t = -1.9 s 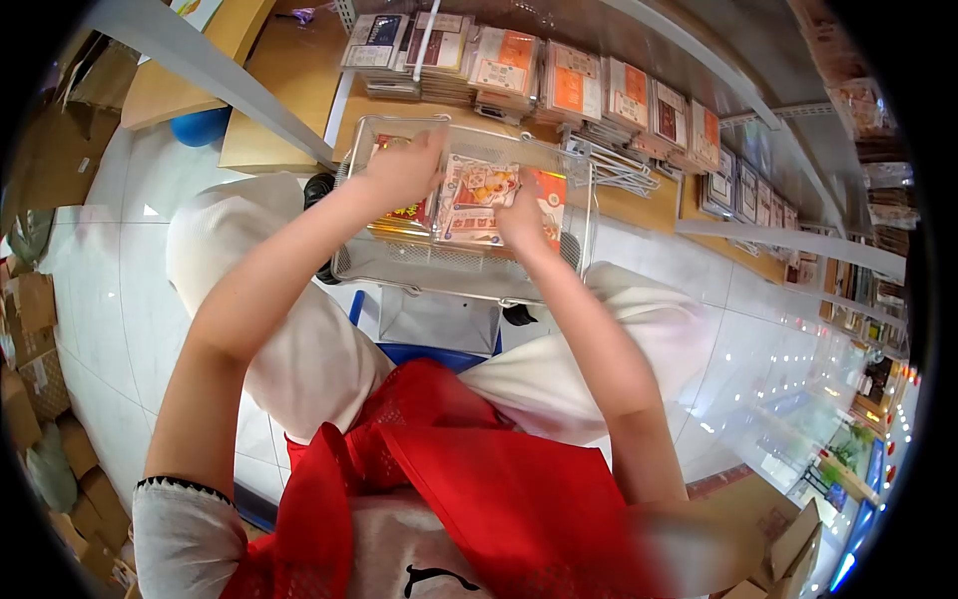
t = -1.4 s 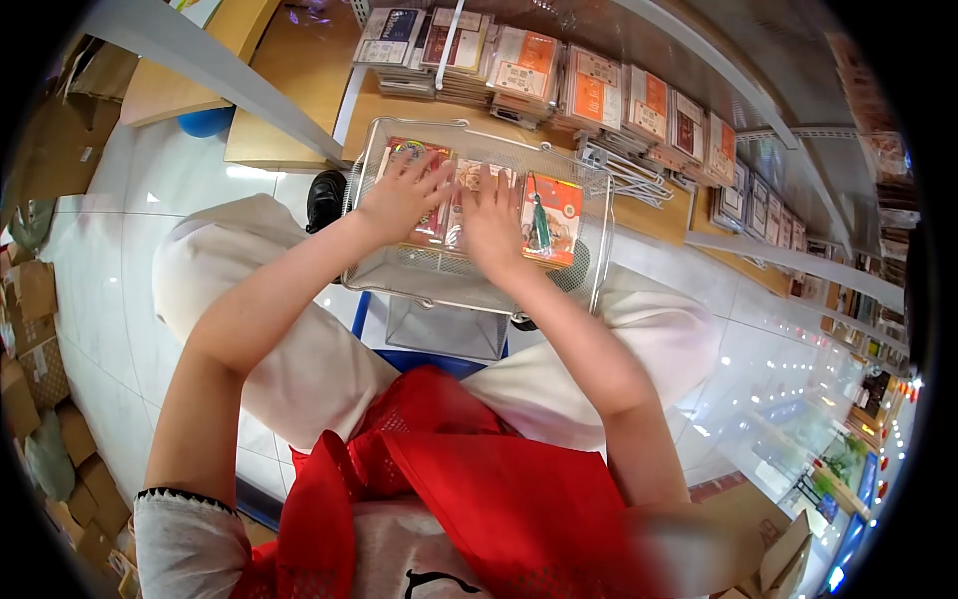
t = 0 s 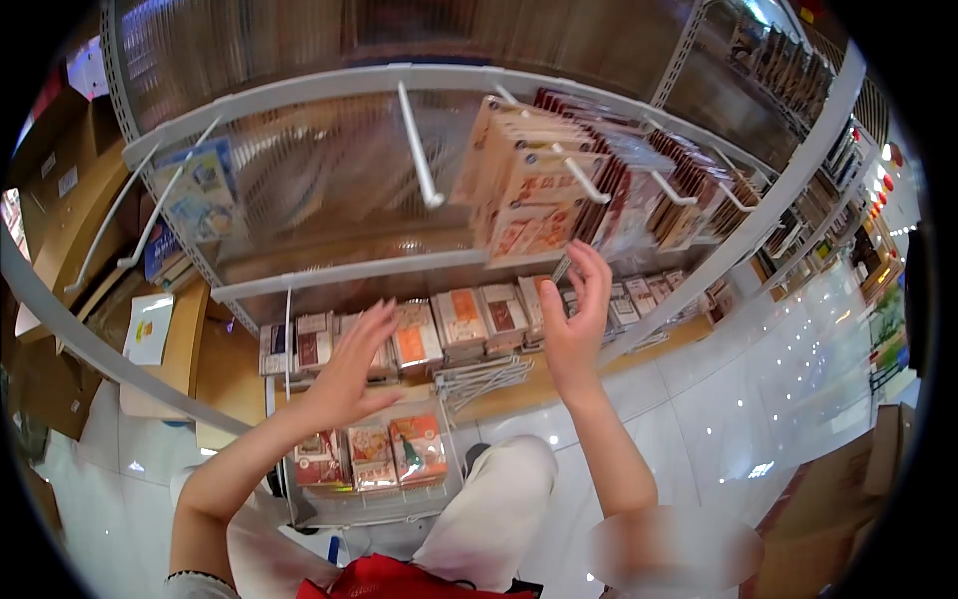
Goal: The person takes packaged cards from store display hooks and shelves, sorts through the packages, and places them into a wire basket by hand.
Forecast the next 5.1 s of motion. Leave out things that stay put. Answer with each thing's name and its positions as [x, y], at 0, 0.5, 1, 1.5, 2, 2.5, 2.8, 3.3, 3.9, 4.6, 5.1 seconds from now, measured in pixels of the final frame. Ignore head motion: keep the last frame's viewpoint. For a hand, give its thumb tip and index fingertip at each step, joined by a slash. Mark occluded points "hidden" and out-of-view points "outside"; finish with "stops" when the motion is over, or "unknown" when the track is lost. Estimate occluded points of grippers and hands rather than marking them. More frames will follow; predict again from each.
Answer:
stack of peach card packets: [527, 187] [543, 187] [559, 249] [612, 291] [473, 430] [317, 382] [311, 365] [305, 352] [302, 403] [280, 412] [247, 394]
peach card packet with waffle picture: hidden hidden [591, 266] [675, 330] [472, 444] [326, 397] [332, 368] [328, 355] [315, 410] [351, 398] [375, 446]
peach card packet with red lettering: hidden hidden hidden hidden hidden hidden hidden hidden hidden [294, 410] [255, 399]
left hand: [401, 394]/[395, 320] [527, 201]/[509, 146] [557, 231]/[545, 196] [607, 241]/[601, 238] [419, 477]/[473, 437] [319, 416]/[319, 392] [288, 377]/[304, 377] [287, 365]/[297, 361] [318, 449]/[322, 424] [270, 430]/[285, 416] [222, 402]/[246, 392]
right hand: [536, 289]/[560, 253] [536, 248]/[590, 201] [565, 274]/[586, 233] [669, 279]/[640, 257] [523, 411]/[509, 389] [341, 394]/[343, 378] [352, 363]/[350, 353] [347, 352]/[346, 340] [328, 400]/[328, 385] [388, 382]/[384, 372] [389, 425]/[391, 413]

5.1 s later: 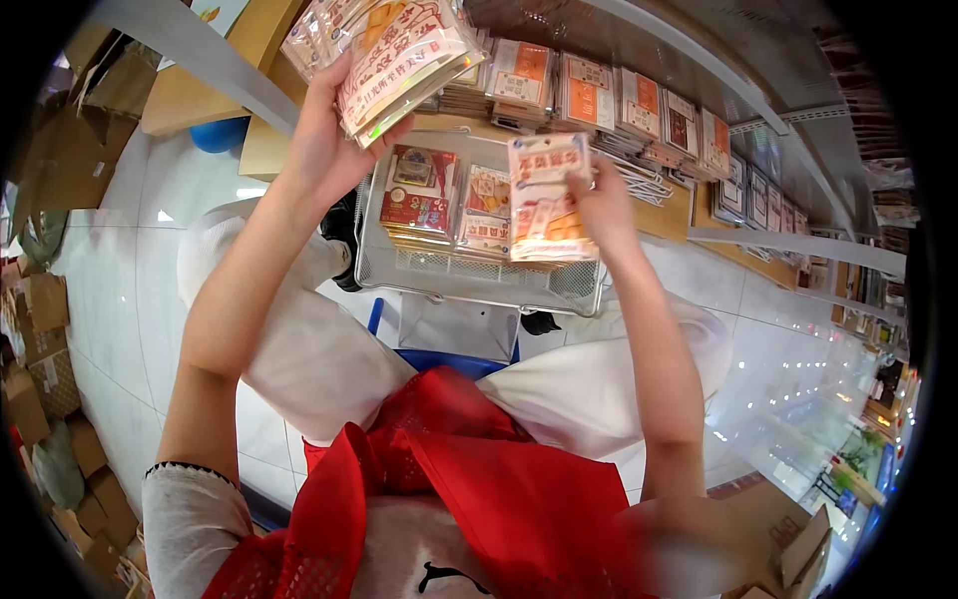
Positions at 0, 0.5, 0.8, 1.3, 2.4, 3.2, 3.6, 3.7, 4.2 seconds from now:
stack of peach card packets: [392, 52] [401, 40] [401, 37] [410, 45] [509, 118] [466, 78] [464, 80] [456, 73] [493, 139]
peach card packet with waffle picture: [551, 198] [485, 207] [482, 208] hidden [510, 209] [510, 209] [510, 209] [510, 209] hidden
peach card packet with red lettering: [407, 63] [403, 40] [395, 34] [403, 40] [547, 140] [636, 108] [575, 96] [565, 94] [593, 116]
peach card packet with blue cartoon: hidden hidden hidden hidden hidden [455, 95] [467, 88] [456, 81] [485, 153]
left hand: [338, 57]/[391, 51] [339, 35]/[394, 28] [331, 30]/[389, 20] [333, 39]/[385, 29] [504, 152]/[499, 142] [432, 60]/[490, 64] [429, 62]/[479, 68] [423, 59]/[473, 64] [466, 126]/[488, 142]
right hand: [568, 178]/[573, 164] [506, 201]/[524, 170] [470, 239]/[472, 187] unknown

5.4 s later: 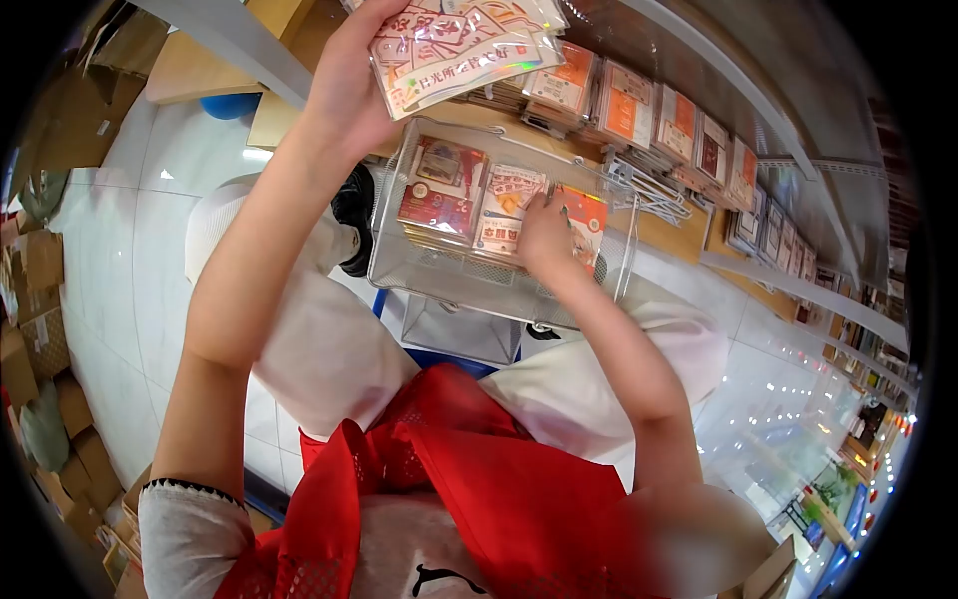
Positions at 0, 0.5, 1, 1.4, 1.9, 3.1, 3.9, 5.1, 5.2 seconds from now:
stack of peach card packets: [464, 42] [484, 51] [565, 141] [592, 147] [598, 137] [711, 156] [700, 154] [572, 164] [568, 163]
peach card packet with red lettering: [509, 213] [509, 211] [521, 248] [521, 248] [521, 248] hidden hidden hidden hidden
peach card packet with blue cartoon: [464, 45] [483, 47] [581, 161] [611, 172] [605, 166] [536, 216] [524, 212] hidden hidden
peach card packet with red tags: hidden hidden hidden hidden hidden [709, 168] [700, 163] [596, 184] [589, 181]
left hand: outside [434, 11]/[475, 15] [547, 146]/[530, 119] [562, 155]/[540, 109] [544, 135]/[540, 115] [509, 217]/[503, 174] [493, 253]/[532, 223] [543, 169]/[564, 170] [542, 172]/[561, 172]
right hand: [527, 228]/[537, 195] [502, 235]/[506, 200] [600, 152]/[575, 137] [610, 160]/[609, 148] [622, 156]/[612, 146] [715, 169]/[724, 163] [709, 165]/[712, 157] [611, 186]/[602, 169] [604, 182]/[592, 169]

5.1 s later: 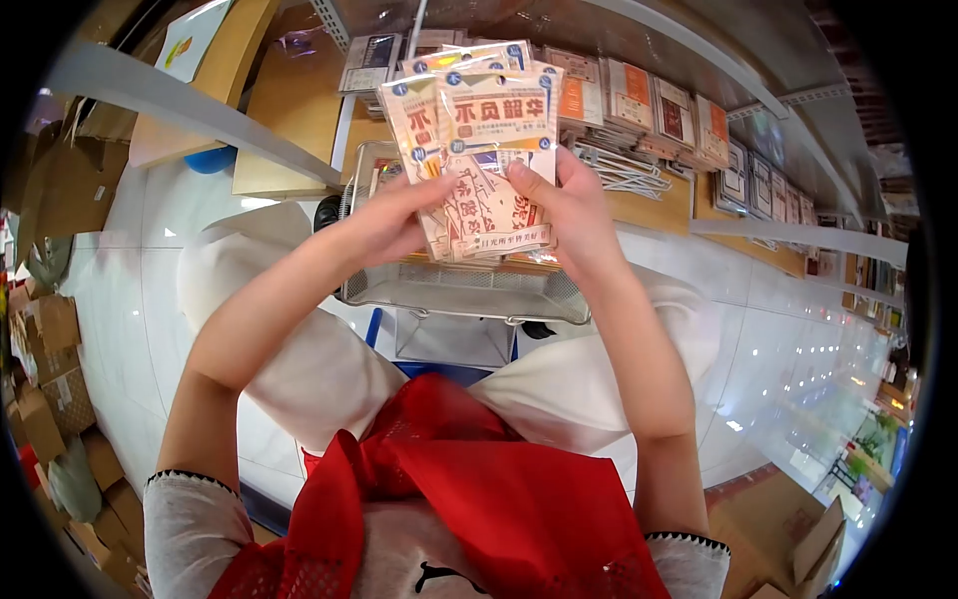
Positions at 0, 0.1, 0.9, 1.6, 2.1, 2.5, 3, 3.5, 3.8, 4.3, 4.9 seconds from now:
stack of peach card packets: [479, 150] [478, 150] [431, 113] [446, 139] [376, 71] [387, 75] [393, 81] [399, 65] [412, 72] [471, 111] [478, 113]
peach card packet with red tags: [500, 162] [491, 160] [567, 105] [536, 142] [506, 161] [469, 213] [459, 211] [462, 213] [458, 221] stops
peach card packet with orange picture: hidden hidden [426, 128] [435, 152] [376, 76] [385, 81] [388, 84] [393, 68] [407, 75] [471, 120] [509, 121]
left hand: [445, 162]/[480, 159] [449, 165]/[479, 162] [407, 107]/[452, 115] [431, 116]/[442, 142] [334, 57]/[367, 67] [331, 55]/[357, 54] [332, 56]/[361, 59] [360, 51]/[391, 62] [385, 73]/[413, 74] [460, 137]/[456, 122] [476, 170]/[468, 142]
right hand: [519, 160]/[515, 148] [514, 158]/[507, 151] [600, 125]/[589, 107] [572, 124]/[580, 94] [564, 184]/[566, 177] [501, 242]/[502, 224] [480, 247]/[480, 214] [462, 243]/[455, 198] [463, 201]/[472, 164] [496, 165]/[525, 120] [489, 167]/[535, 131]

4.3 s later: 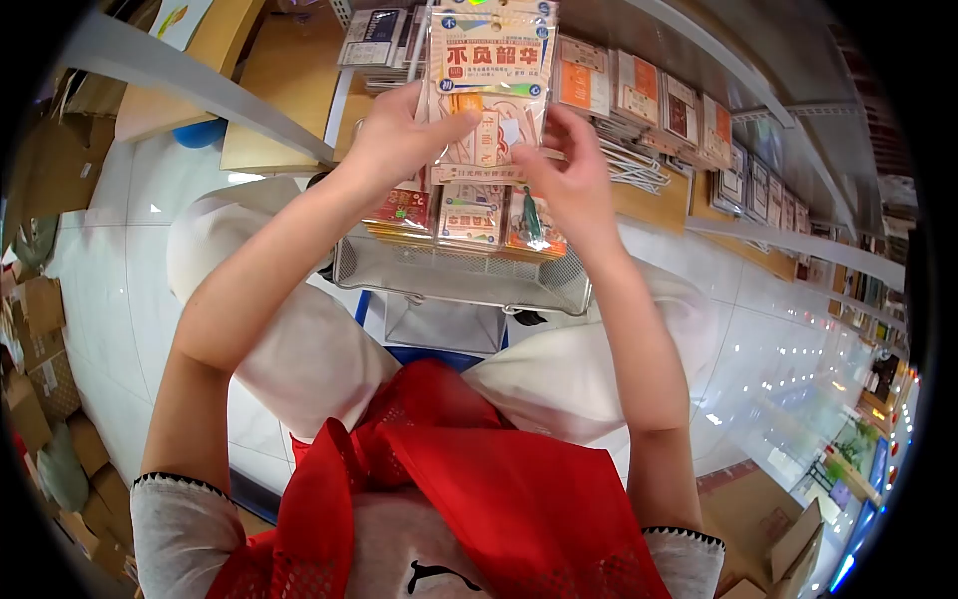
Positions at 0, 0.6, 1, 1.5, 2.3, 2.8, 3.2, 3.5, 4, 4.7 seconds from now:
stack of peach card packets: [488, 93] [493, 96] [472, 84] [396, 30] [409, 42] [408, 38] [413, 32] [436, 50] [516, 83] [502, 72]
peach card packet with orange picture: [488, 102] [526, 106] [529, 97] [498, 185] [468, 197] [466, 197] [465, 198] [469, 205] stops
peach card packet with slanted tags: hidden hidden hidden [398, 33] [378, 36] [365, 37] [364, 30] [409, 45] [552, 111] [594, 88]
left hand: [475, 119]/[469, 103] [489, 154]/[480, 124] [466, 136]/[460, 117] [359, 27]/[367, 23] [372, 32]/[381, 31] [370, 34]/[379, 31] [382, 40]/[391, 41] [410, 58]/[413, 55] [487, 100]/[482, 109] [456, 65]/[477, 77]
right hand: [511, 152]/[542, 106] [501, 152]/[549, 118] [539, 127]/[548, 123] [519, 203]/[521, 151] [478, 222]/[492, 178] [459, 237]/[458, 179] [454, 230]/[458, 178] [505, 133]/[493, 131] [592, 114]/[589, 110] [574, 122]/[568, 106]

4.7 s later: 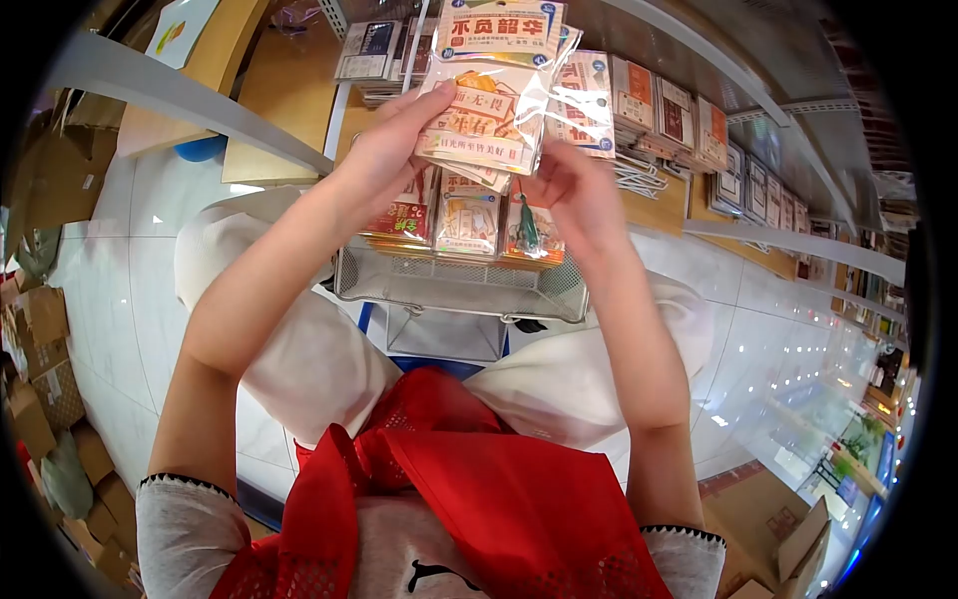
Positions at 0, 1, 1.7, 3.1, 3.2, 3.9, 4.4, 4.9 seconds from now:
stack of peach card packets: [491, 87] [393, 56] [387, 55] [467, 100] [458, 89] [509, 124] [381, 74] [370, 81]
peach card packet with slanted tags: [576, 105] [466, 202] [455, 207] [471, 230] [471, 230] [471, 230] [471, 230] hidden
peach card packet with pastry picture: [488, 87] [392, 53] [386, 53] [585, 113] [610, 119] [596, 114] [495, 198] [465, 207]
left hand: [446, 82]/[468, 93] [347, 42]/[377, 45] [340, 35]/[370, 42] [450, 103]/[456, 111] [442, 89]/[452, 98] [488, 134]/[488, 137] [352, 47]/[383, 72] [325, 60]/[372, 75]
right hand: [563, 134]/[557, 118] [491, 220]/[494, 214] [468, 237]/[466, 184] [606, 139]/[597, 126] [629, 143]/[622, 129] [574, 152]/[568, 136] [534, 173]/[535, 182] [484, 195]/[504, 180]

